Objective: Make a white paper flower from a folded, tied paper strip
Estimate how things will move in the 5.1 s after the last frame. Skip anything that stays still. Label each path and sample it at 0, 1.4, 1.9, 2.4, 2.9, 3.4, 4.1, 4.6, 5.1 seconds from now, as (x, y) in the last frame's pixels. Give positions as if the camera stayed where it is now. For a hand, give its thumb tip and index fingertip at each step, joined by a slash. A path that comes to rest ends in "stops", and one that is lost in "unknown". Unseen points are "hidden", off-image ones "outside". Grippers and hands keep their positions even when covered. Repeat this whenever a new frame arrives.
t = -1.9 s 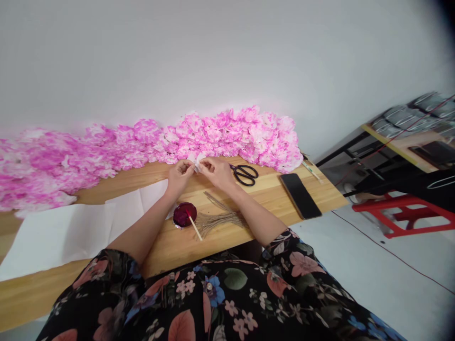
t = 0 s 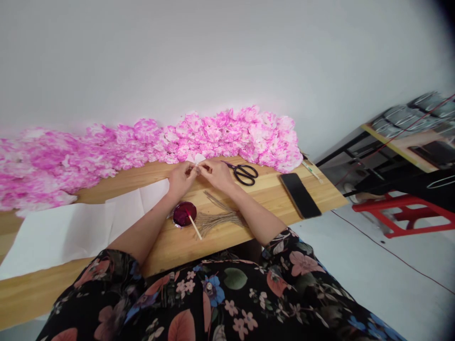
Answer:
left hand: (196, 168)/(196, 171) (194, 163)/(193, 167) (198, 167)/(196, 169) (193, 163)/(194, 168) (198, 166)/(197, 171) (192, 160)/(190, 165) (195, 166)/(191, 159) (198, 169)/(193, 157) (193, 167)/(189, 155)
right hand: (199, 168)/(198, 171) (203, 161)/(202, 163) (202, 164)/(200, 165) (204, 160)/(204, 163) (205, 158)/(207, 164) (209, 151)/(206, 162) (203, 162)/(204, 164) (201, 163)/(203, 165) (203, 166)/(201, 162)

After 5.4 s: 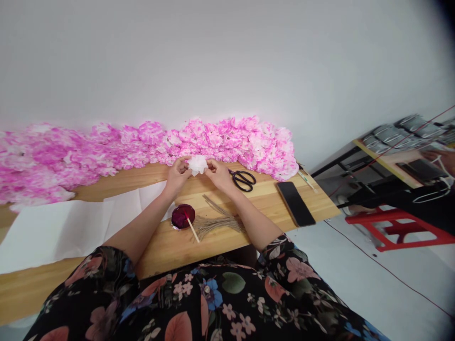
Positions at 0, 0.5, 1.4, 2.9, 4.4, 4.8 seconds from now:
left hand: (193, 171)/(190, 159) (195, 172)/(193, 160) (195, 167)/(190, 167) (193, 164)/(192, 168) (203, 169)/(195, 164) (188, 161)/(186, 166)

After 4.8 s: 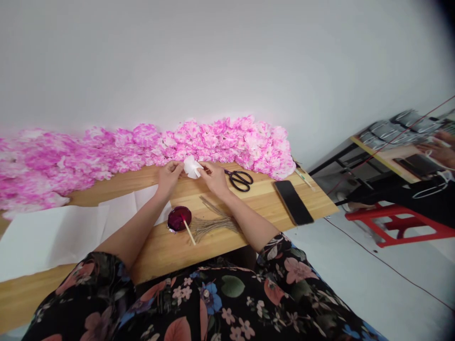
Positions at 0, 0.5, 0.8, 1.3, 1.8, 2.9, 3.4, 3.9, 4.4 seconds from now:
white paper flower: (192, 168) (192, 169) (188, 171) (196, 165) (197, 163) stops
left hand: (184, 163)/(182, 167) (189, 166)/(187, 162) (181, 163)/(180, 166) (193, 166)/(188, 173) (185, 164)/(184, 169) (187, 167)/(188, 168) (197, 170)/(190, 164) (186, 168)/(180, 156) (183, 164)/(182, 157)
right hand: (198, 169)/(193, 165) (196, 171)/(191, 169) (195, 172)/(189, 170) (201, 166)/(197, 162) (202, 163)/(200, 160) (203, 166)/(202, 154) (203, 165)/(205, 153) (202, 167)/(204, 155) (206, 167)/(209, 162)

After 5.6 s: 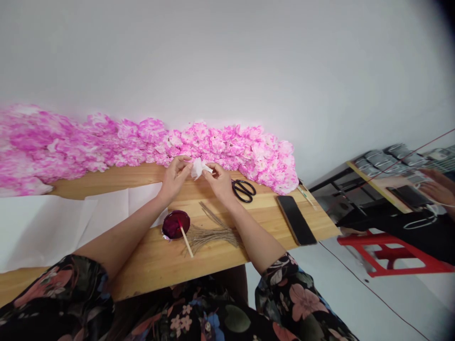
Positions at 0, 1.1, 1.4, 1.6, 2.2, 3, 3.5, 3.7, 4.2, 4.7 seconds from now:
left hand: (193, 165)/(190, 161) (203, 176)/(195, 156) (193, 172)/(191, 157) (191, 168)/(186, 156) (195, 173)/(194, 157) stops

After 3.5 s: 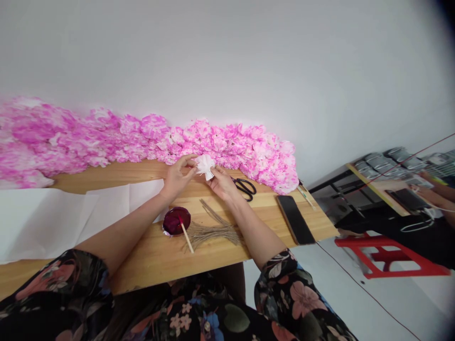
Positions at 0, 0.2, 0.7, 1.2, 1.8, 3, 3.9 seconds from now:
white paper flower: (205, 166) (203, 166) (205, 166) (203, 166) (201, 166) (195, 163) (199, 163)
left hand: (197, 168)/(197, 156) (194, 167)/(193, 154) (195, 165)/(193, 154) (195, 168)/(196, 156) (199, 171)/(197, 156) (188, 164)/(189, 154) (191, 162)/(193, 154)
right hand: (205, 165)/(210, 165) (204, 166)/(210, 165) (208, 164)/(211, 164) (207, 165)/(211, 164) (204, 166)/(207, 165) (232, 211)/(230, 221) (205, 165)/(205, 170)

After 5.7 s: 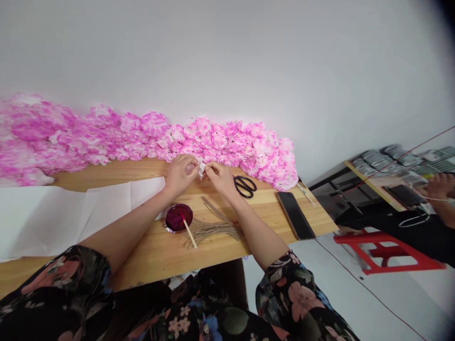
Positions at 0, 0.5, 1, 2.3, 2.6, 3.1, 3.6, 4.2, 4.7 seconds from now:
left hand: (197, 168)/(198, 169) (194, 161)/(194, 163) (198, 166)/(199, 167) (196, 165)/(196, 167) (198, 166)/(197, 170) (196, 164)/(195, 168) (206, 170)/(197, 182) (206, 168)/(198, 175) (199, 167)/(196, 173)
right hand: (204, 168)/(202, 173) (207, 166)/(205, 171) (202, 167)/(202, 169) (206, 165)/(204, 167) (203, 166)/(202, 169) (210, 160)/(208, 164) (213, 160)/(212, 162) (214, 157)/(208, 159) (210, 162)/(211, 172)

